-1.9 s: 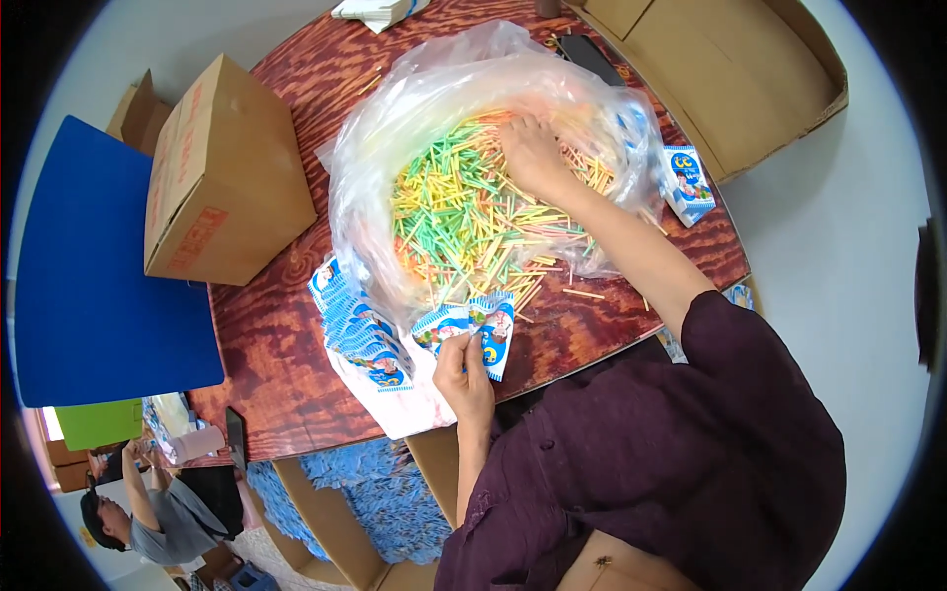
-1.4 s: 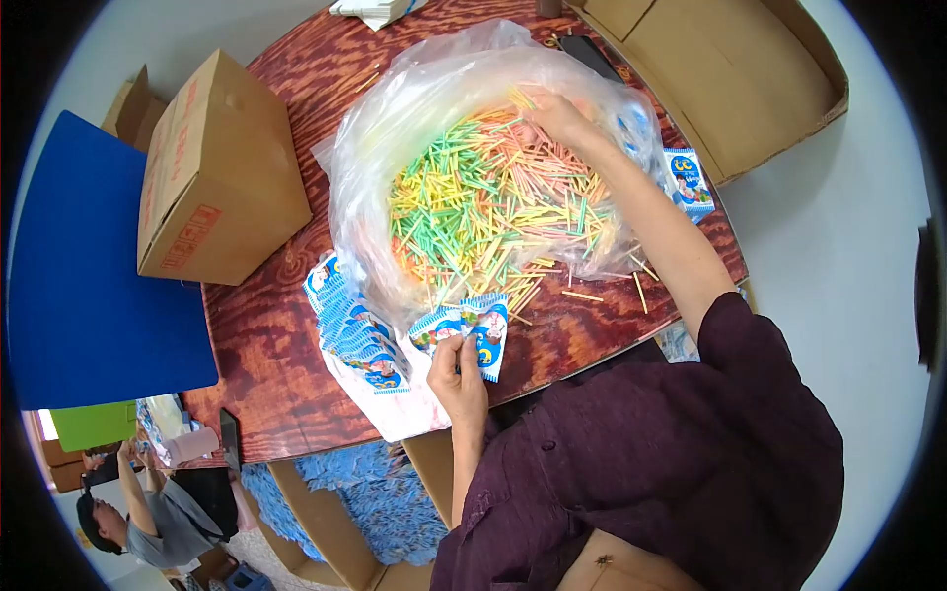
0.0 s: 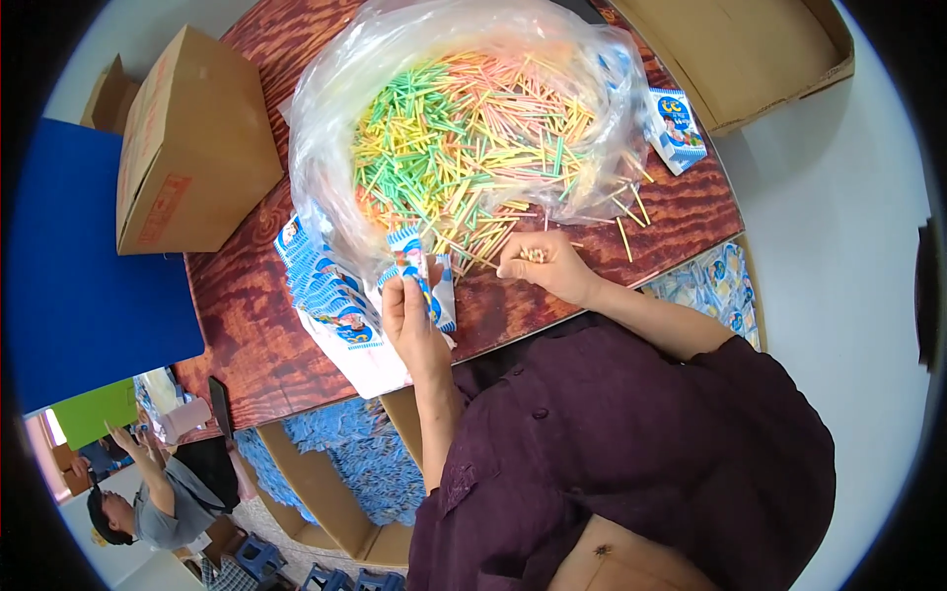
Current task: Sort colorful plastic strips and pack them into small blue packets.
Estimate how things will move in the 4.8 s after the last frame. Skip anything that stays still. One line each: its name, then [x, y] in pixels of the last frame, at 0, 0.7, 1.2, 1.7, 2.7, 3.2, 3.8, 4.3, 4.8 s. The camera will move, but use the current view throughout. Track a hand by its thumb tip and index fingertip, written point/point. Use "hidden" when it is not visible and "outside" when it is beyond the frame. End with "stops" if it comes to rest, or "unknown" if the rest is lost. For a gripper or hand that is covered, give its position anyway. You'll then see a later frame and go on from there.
blue and white printed packet: [413, 266] [428, 284] [459, 299] [514, 299] [511, 313] [502, 298] [504, 330] [501, 310] [345, 318]
bunch of colorful plastic strips: [531, 256] [536, 271] [544, 265] [529, 239] [520, 277] hidden hidden hidden hidden
left hand: [408, 280]/[419, 272] [425, 297]/[436, 294] [445, 304]/[450, 299] [490, 307]/[490, 299] [484, 305]/[486, 289] [475, 302]/[476, 295] [458, 302]/[462, 296] [476, 309]/[469, 295] [333, 317]/[317, 316]
right hand: [499, 272]/[505, 274] [510, 284]/[517, 281] [515, 271]/[513, 277] [524, 181]/[501, 207] [482, 279]/[458, 287] [480, 322]/[455, 286] [522, 307]/[524, 304] [498, 292]/[485, 285] [509, 283]/[497, 279]

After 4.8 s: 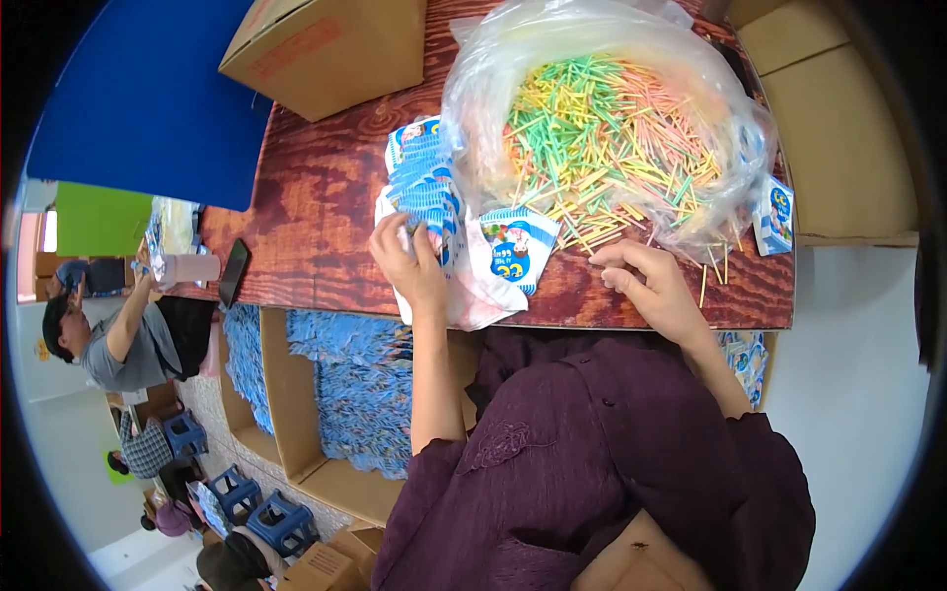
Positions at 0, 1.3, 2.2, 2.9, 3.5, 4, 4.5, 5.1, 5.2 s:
blue and white printed packet: [426, 236] [437, 253] stops
blue and white printed packet: [512, 248] [517, 255] [564, 255] [554, 258] [545, 260] [545, 255] [542, 247] [604, 232] [581, 222]
bunch of colorful plastic strips: hidden hidden hidden hidden [665, 111] [644, 193] [629, 234] [626, 295] [621, 233]
left hand: [418, 229]/[403, 220] [521, 270]/[520, 266] [544, 256]/[545, 262] [530, 259]/[534, 261] [524, 261]/[528, 264] [527, 255]/[531, 255] [525, 251]/[529, 246] [585, 224]/[591, 223] [566, 222]/[571, 220]
right hand: [610, 271]/[600, 263] [527, 245]/[528, 238] [659, 137]/[661, 130] [653, 139]/[660, 138] [649, 112]/[643, 110] [636, 168]/[621, 164] [617, 188]/[601, 197] [596, 244]/[602, 254] [598, 236]/[602, 250]

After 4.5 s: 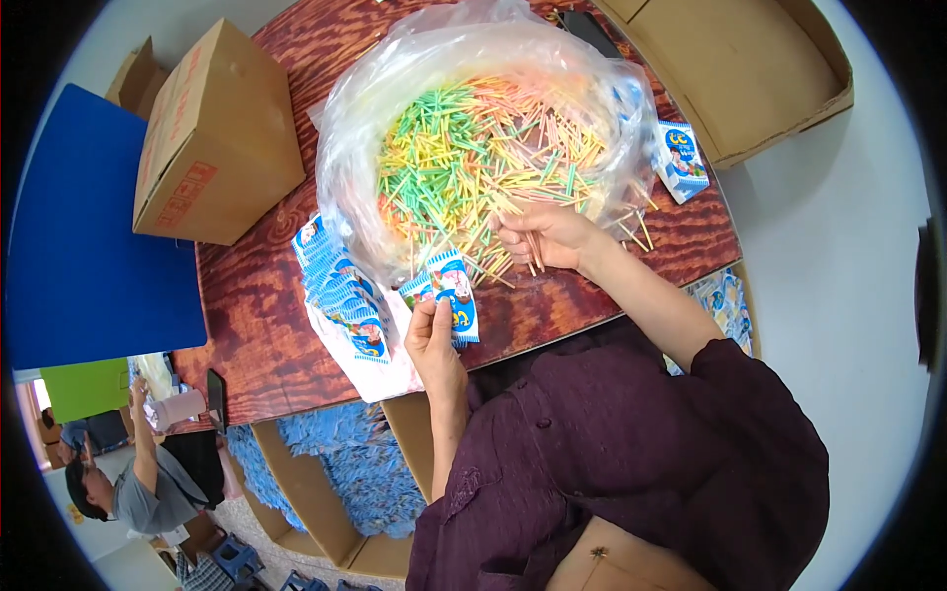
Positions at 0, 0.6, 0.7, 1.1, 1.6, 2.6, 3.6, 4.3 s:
blue and white printed packet: [454, 295] [503, 260] [478, 260] [457, 286] [463, 289] [464, 296] [510, 310] [508, 309]
bunch of colorful plastic strips: [533, 248] [547, 309] [521, 252] [532, 273] [521, 251] [543, 279] [514, 250] [517, 266]
left hand: [441, 305]/[443, 299] [482, 260]/[488, 255] [464, 266]/[469, 261] [442, 295]/[447, 293] [451, 295]/[453, 294] [450, 300]/[451, 300] [485, 311]/[488, 301] [486, 310]/[486, 299]
right hand: [504, 210]/[492, 224] [499, 275]/[509, 280] [498, 266]/[510, 275] [502, 276]/[510, 276] [493, 252]/[499, 243] [514, 288]/[517, 281] [500, 196]/[480, 213] [508, 224]/[490, 243]

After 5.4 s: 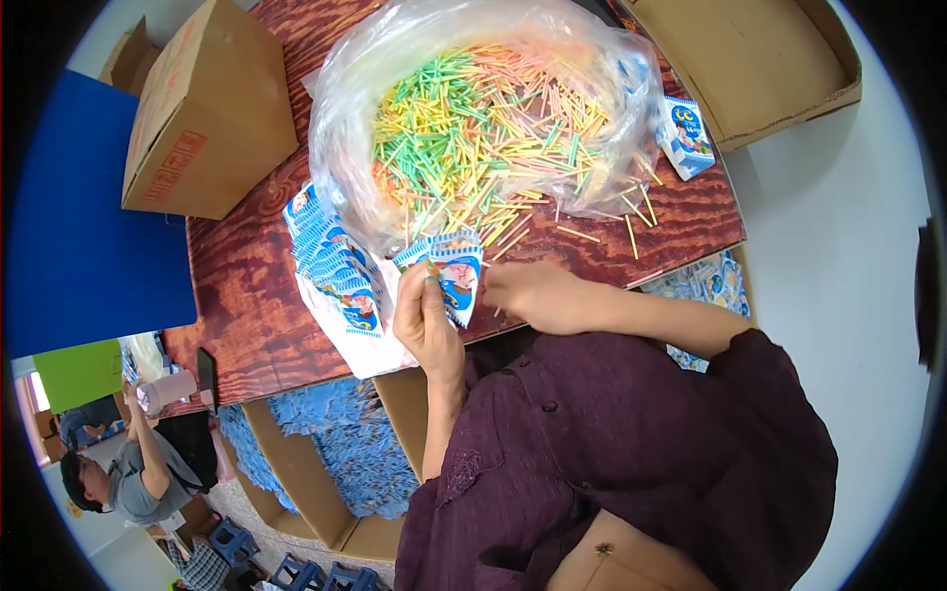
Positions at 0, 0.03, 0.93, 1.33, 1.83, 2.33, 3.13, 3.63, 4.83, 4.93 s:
blue and white printed packet: [459, 276] [464, 277] [428, 303] [418, 315] [338, 333] [331, 310] [356, 291] stops
blue and white printed packet: [414, 260] [414, 260] [414, 260] [414, 260] [414, 260] [414, 260] [412, 271] [433, 275] [444, 265] [444, 265]
left hand: [432, 280]/[434, 265] [434, 280]/[436, 265] [452, 286]/[456, 272] [467, 305]/[460, 277] [349, 317]/[354, 312] [339, 298]/[335, 293] [406, 305]/[387, 293] [412, 279]/[409, 281] [426, 272]/[429, 270] [429, 271]/[431, 268]
right hand: [506, 301]/[491, 289] [502, 307]/[490, 297] [480, 271]/[486, 263] [486, 297]/[474, 295] [398, 306]/[399, 292] [373, 262]/[374, 256] [426, 252]/[425, 245] [439, 264]/[437, 251] [595, 71]/[580, 53] [603, 74]/[596, 64]

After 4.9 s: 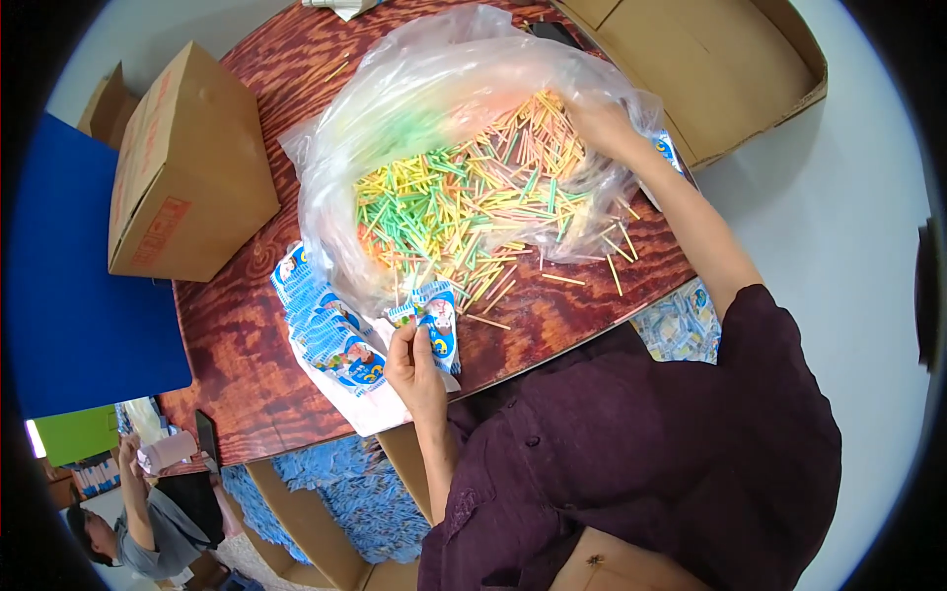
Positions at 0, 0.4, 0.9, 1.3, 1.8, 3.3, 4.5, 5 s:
blue and white printed packet: [438, 325] [444, 323] [439, 331] [441, 332] [440, 338] [471, 343] [472, 351] [459, 367]
bunch of colorful plastic strips: hidden hidden hidden [521, 134] [530, 231] [538, 280] [480, 328] hidden
left hand: [422, 328]/[424, 324] [427, 329]/[427, 321] [423, 336]/[424, 332] [422, 338]/[423, 336] [424, 341]/[424, 339] [444, 348]/[443, 341] [453, 343]/[455, 337] [456, 359]/[451, 341]
right hand: [574, 112]/[567, 101] [579, 148]/[552, 134] [553, 150]/[540, 139] [512, 145]/[510, 156] [512, 215]/[508, 221] [520, 239]/[508, 266] [454, 350]/[426, 331] [463, 349]/[448, 347]

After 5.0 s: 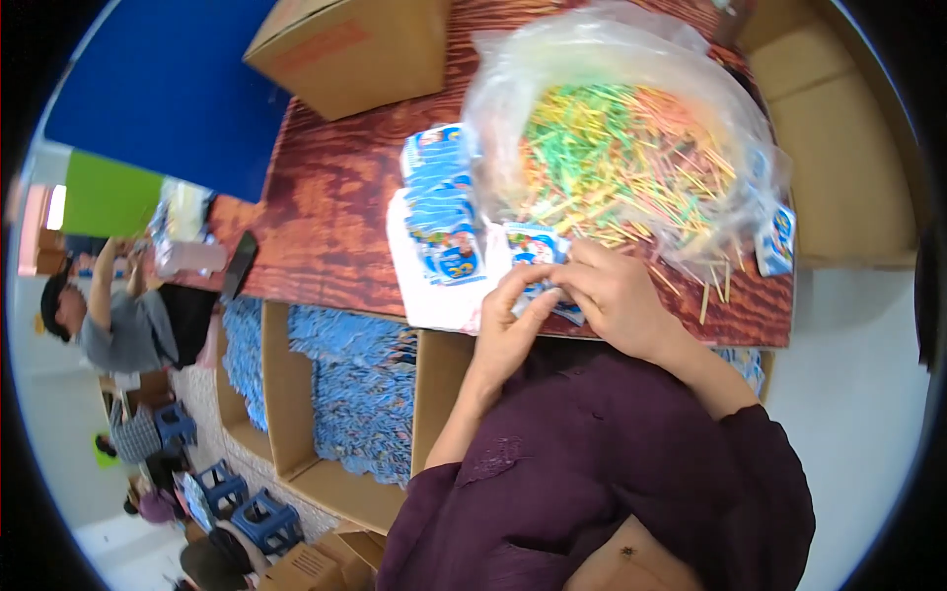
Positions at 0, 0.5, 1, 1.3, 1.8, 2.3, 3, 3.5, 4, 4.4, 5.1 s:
blue and white printed packet: [561, 297] [629, 244] [543, 286] [536, 302] [442, 294] [452, 260] stops
blue and white printed packet: [533, 250] [533, 250] [533, 250] [533, 250] [533, 250] [533, 250] [521, 255] [530, 261] [571, 273] [579, 256] [571, 263]
left hand: [553, 293]/[555, 276] [561, 300]/[551, 258] [546, 290]/[550, 280] [537, 295]/[530, 294] [439, 275]/[439, 265] [422, 249]/[402, 233] [528, 275]/[512, 271] [526, 285]/[523, 285] [534, 267]/[536, 272] [546, 264]/[544, 273] [540, 269]/[540, 269]
right hand: [574, 282]/[563, 273] [643, 218]/[641, 218] [567, 282]/[554, 263] [549, 294]/[547, 285] [563, 284]/[556, 276] [585, 281]/[580, 274] [574, 272]/[575, 266] [521, 245]/[540, 241] [570, 247]/[572, 250] [660, 190]/[657, 184] [706, 155]/[705, 129]

